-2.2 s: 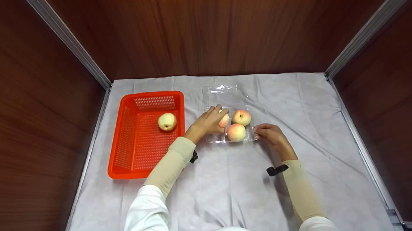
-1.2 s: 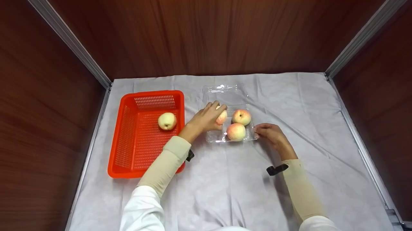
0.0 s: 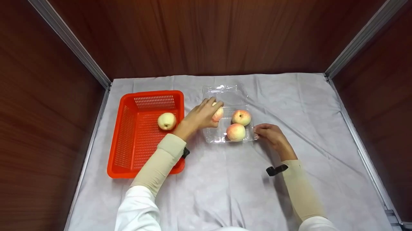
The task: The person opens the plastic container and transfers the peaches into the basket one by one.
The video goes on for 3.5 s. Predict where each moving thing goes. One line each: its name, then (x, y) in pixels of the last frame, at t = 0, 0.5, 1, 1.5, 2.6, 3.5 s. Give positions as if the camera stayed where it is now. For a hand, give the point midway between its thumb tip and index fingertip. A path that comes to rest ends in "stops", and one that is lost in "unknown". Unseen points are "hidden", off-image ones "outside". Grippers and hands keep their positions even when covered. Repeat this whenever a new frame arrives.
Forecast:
pink and yellow peach: (215, 113) (212, 111) (209, 108) (205, 106) (197, 103) (191, 100)
left hand: (223, 113) (220, 110) (217, 108) (213, 106) (205, 102) (199, 100)

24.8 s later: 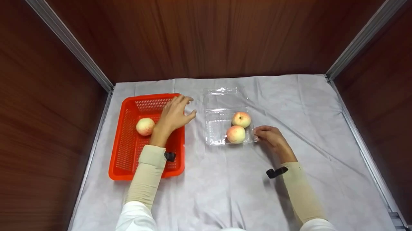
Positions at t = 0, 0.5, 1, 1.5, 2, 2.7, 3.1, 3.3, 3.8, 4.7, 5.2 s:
left hand: (197, 104) (202, 104) (205, 106) (210, 108) (215, 110) (221, 113) (223, 116) (225, 118) (228, 122) (238, 127) (241, 130)

